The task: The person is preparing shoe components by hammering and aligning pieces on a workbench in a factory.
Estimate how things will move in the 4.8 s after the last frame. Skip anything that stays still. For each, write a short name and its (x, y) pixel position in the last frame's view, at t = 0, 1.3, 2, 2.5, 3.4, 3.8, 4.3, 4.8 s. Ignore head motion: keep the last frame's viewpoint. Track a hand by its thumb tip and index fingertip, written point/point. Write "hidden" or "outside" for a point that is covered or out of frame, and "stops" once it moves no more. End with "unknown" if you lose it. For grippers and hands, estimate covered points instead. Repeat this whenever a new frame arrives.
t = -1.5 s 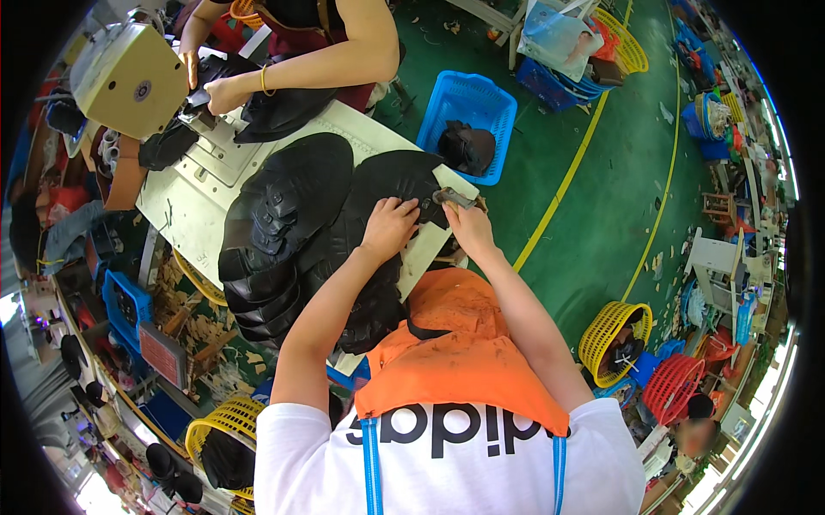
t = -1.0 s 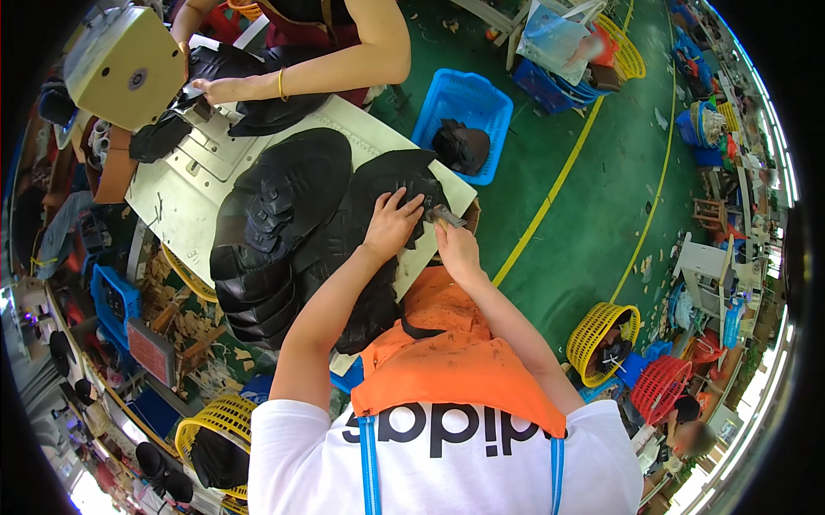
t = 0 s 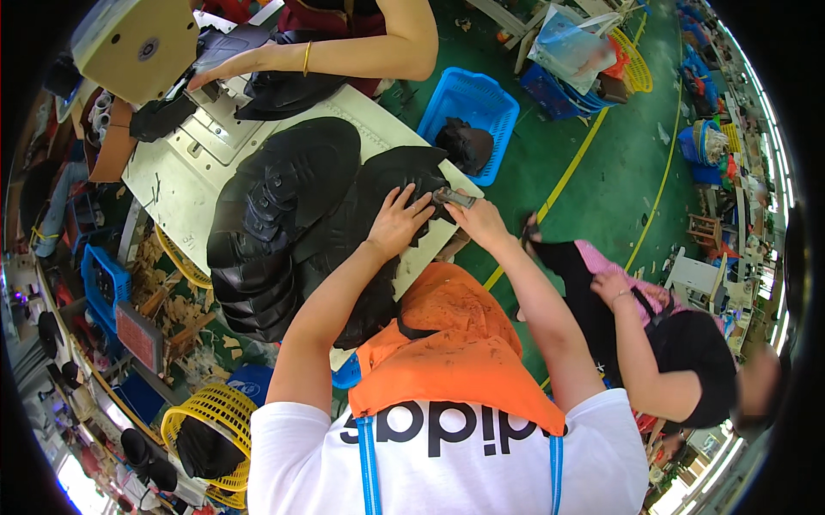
hammer with wooden handle: (455, 200) (471, 225) (455, 227) (447, 224) (469, 230) (469, 221) (466, 223) (471, 216)
flat black shoe upper: hidden (411, 183) (411, 176) (417, 179) (356, 236) hidden hidden hidden
flat black shoe upper: hidden hidden hidden hidden (318, 151) (379, 210) (396, 197) (396, 198)
left hand: (413, 220)/(431, 206) (419, 206)/(430, 195) (403, 241)/(413, 217) (414, 235)/(421, 220) (320, 238)/(332, 207) (402, 237)/(403, 218) (424, 232)/(431, 210) (435, 214)/(443, 203)
right hand: (450, 205)/(459, 199) (462, 229)/(462, 231) (446, 235)/(446, 227) (437, 229)/(442, 229) (459, 235)/(459, 237) (462, 227)/(461, 218) stops

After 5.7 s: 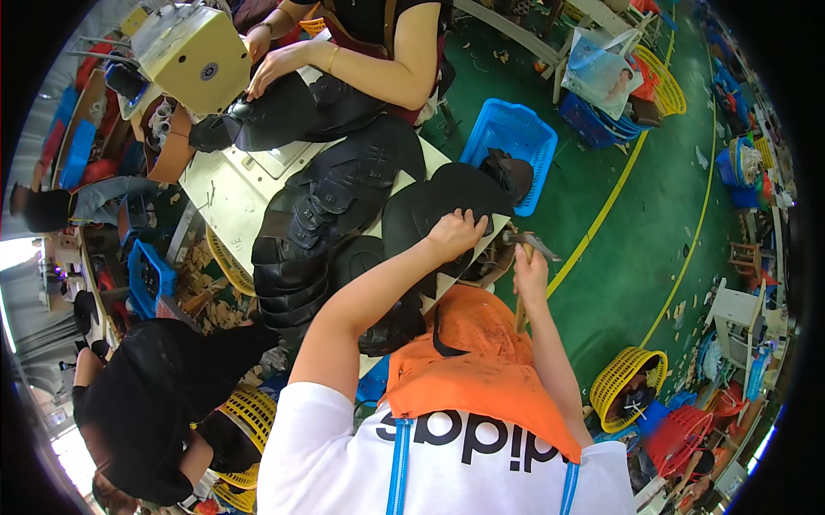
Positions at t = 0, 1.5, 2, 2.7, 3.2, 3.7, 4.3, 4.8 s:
hammer with wooden handle: (527, 246) (488, 249) (495, 244) (465, 224) (479, 222) (483, 240) (482, 229) (485, 247)
flat black shoe upper: (429, 221) (438, 214) (438, 200) (436, 195) (432, 195) (442, 210) (442, 210) (369, 278)
left hand: (465, 237)/(482, 216) (447, 247)/(454, 229) (434, 241)/(439, 224) (444, 240)/(448, 225) (447, 240)/(450, 227) (450, 248)/(457, 235) (451, 243)/(458, 223) (351, 185)/(364, 180)
right hand: (517, 248)/(517, 247) (479, 255)/(482, 247) (484, 248)/(486, 240) (455, 231)/(467, 235) (468, 231)/(474, 224) (475, 243)/(485, 238) (476, 242)/(483, 229) (479, 253)/(483, 246)

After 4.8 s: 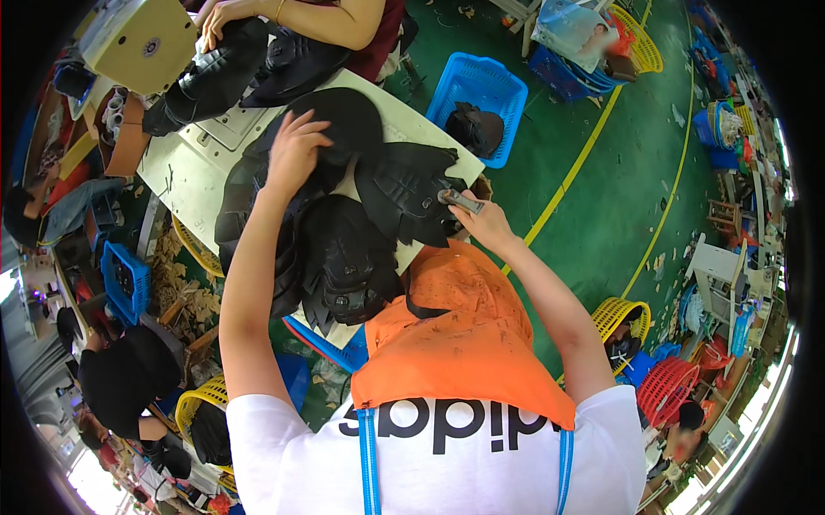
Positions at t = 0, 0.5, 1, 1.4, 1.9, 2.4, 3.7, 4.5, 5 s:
hammer with wooden handle: (460, 202) (457, 208) (436, 219) (462, 185) (462, 202) (458, 206) (450, 206) (459, 190) (446, 192)
flat black shoe upper: (407, 189) (416, 181) (417, 180) (413, 177) (418, 180) (416, 181) (415, 185) (396, 158) (338, 85)
left hand: (315, 147)/(328, 141) (424, 222)/(426, 206) (423, 225)/(427, 213) (423, 217)/(426, 205) (426, 205)/(434, 193) (426, 217)/(430, 201) (426, 224)/(431, 210) (342, 153)/(349, 143) (305, 122)/(309, 111)
right hand: (454, 208)/(458, 201) (449, 215)/(454, 207) (439, 218)/(452, 216) (450, 198)/(457, 191) (452, 209)/(459, 202) (450, 210)/(460, 207) (451, 214)/(462, 206) (453, 200)/(460, 194) (440, 197)/(449, 191)

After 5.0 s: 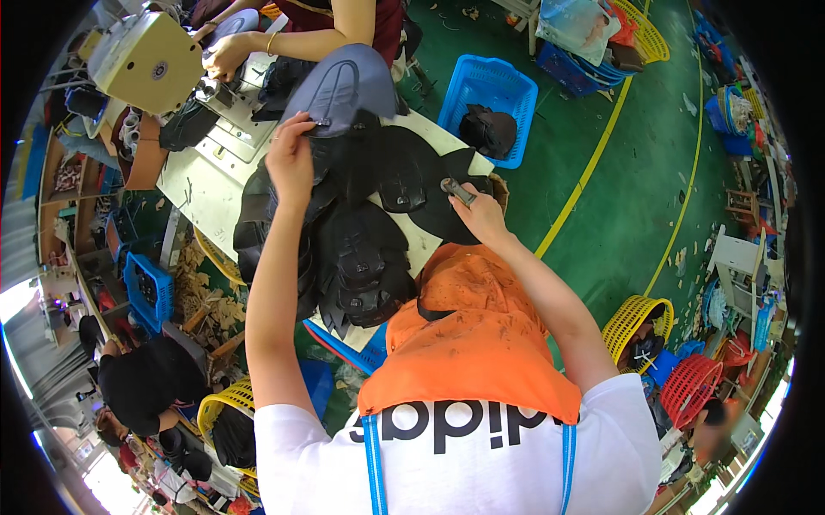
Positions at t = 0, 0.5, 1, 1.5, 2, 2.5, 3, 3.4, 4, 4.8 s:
hammer with wooden handle: (458, 193) (459, 197) (502, 187) (508, 198) (479, 193) (478, 198) (477, 183) (469, 208) (472, 201) (477, 224)
flat black shoe upper: (402, 170) (402, 170) (411, 173) (427, 166) (427, 176) (428, 177) (428, 176) (400, 208) (360, 246) (360, 246)
flat black shoe upper: hidden hidden hidden hidden hidden hidden hidden (436, 162) (436, 162) (428, 190)
left hand: (312, 133)/(315, 122) (346, 123)/(350, 114) (394, 209)/(404, 183) (433, 199)/(440, 181) (443, 213)/(451, 194) (448, 217)/(454, 202) (447, 205)/(452, 193) (393, 172)/(402, 166) (288, 181)/(288, 177) (443, 240)/(453, 224)
right hand: (452, 199)/(461, 193) (451, 202)/(459, 196) (491, 184)/(488, 183) (494, 197)/(494, 201) (471, 199)/(475, 199) (466, 202)/(475, 206) (466, 195)/(473, 192) (462, 213)/(469, 210) (465, 210)/(469, 203) (466, 230)/(472, 230)

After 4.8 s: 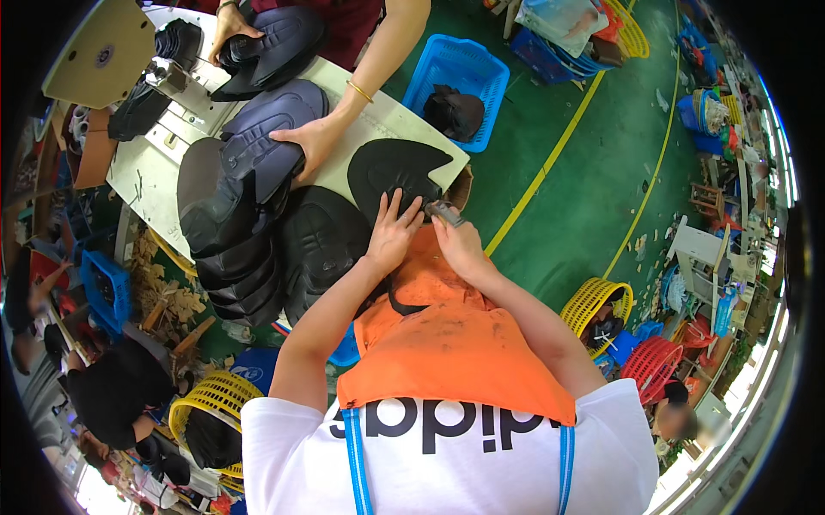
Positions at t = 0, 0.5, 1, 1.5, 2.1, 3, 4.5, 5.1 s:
hammer with wooden handle: (445, 214) (452, 186) (481, 201) (496, 215) (472, 200) (347, 191) (383, 195) (379, 201)
flat black shoe upper: (394, 178) (395, 171) (424, 204) (300, 87) (280, 108) stops
stack of flat black shoe uppers: (271, 51) (271, 51) (271, 51) (271, 51) (366, 151) (310, 265) (318, 242) (318, 247)
nested stack of curved black shoe uppers: (229, 238) (229, 238) (229, 238) (229, 238) (229, 238) (229, 238) (214, 250) (200, 232)
left hand: (409, 230)/(419, 213) (414, 221)/(419, 205) (400, 223)/(415, 212) (257, 112)/(269, 104) (317, 149)/(295, 135) (322, 306)/(298, 287) (196, 276)/(190, 269) (199, 214)/(194, 223)
right hand: (434, 220)/(440, 219) (438, 200)/(444, 194) (472, 199)/(470, 202) (490, 210)/(488, 215) (460, 198)/(459, 191) (342, 208)/(335, 189) (373, 205)/(375, 196) (370, 210)/(372, 201)

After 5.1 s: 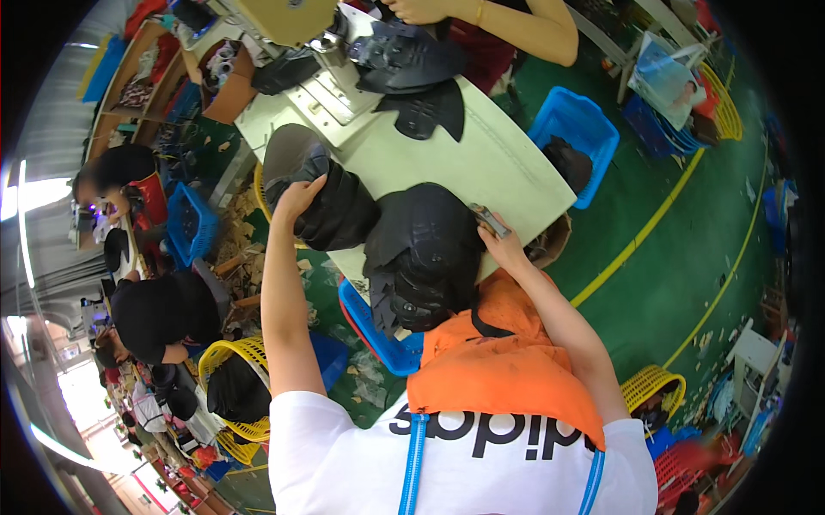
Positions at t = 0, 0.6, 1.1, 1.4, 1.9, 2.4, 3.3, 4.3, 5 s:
hammer with wooden handle: (490, 223) (528, 218) (553, 242) (541, 234) (540, 235) (543, 231) (533, 218) (538, 213) (518, 210)
stack of flat black shoe uppers: (427, 242) (425, 224) stops
flat black shoe upper: hidden (445, 220) (509, 184) (512, 184) (509, 185) (507, 184) (508, 183) hidden hidden
flat black shoe upper: hidden hidden (437, 202) (437, 202) (437, 202) (437, 202) (440, 205) (494, 173) (489, 169)
left hand: (325, 178)/(314, 185) (422, 208)/(429, 188) (504, 234)/(518, 220) (507, 236)/(518, 224) (513, 241)/(519, 233) (506, 236)/(516, 227) (471, 263)/(492, 231) (491, 215)/(504, 198) (502, 223)/(510, 212)
right hand: (480, 228)/(483, 221) (519, 225)/(521, 216) (547, 251)/(554, 243) (536, 246)/(543, 245) (548, 240)/(555, 234) (543, 244)/(551, 239) (530, 233)/(540, 234) (533, 227)/(544, 227) (530, 219)/(536, 218)

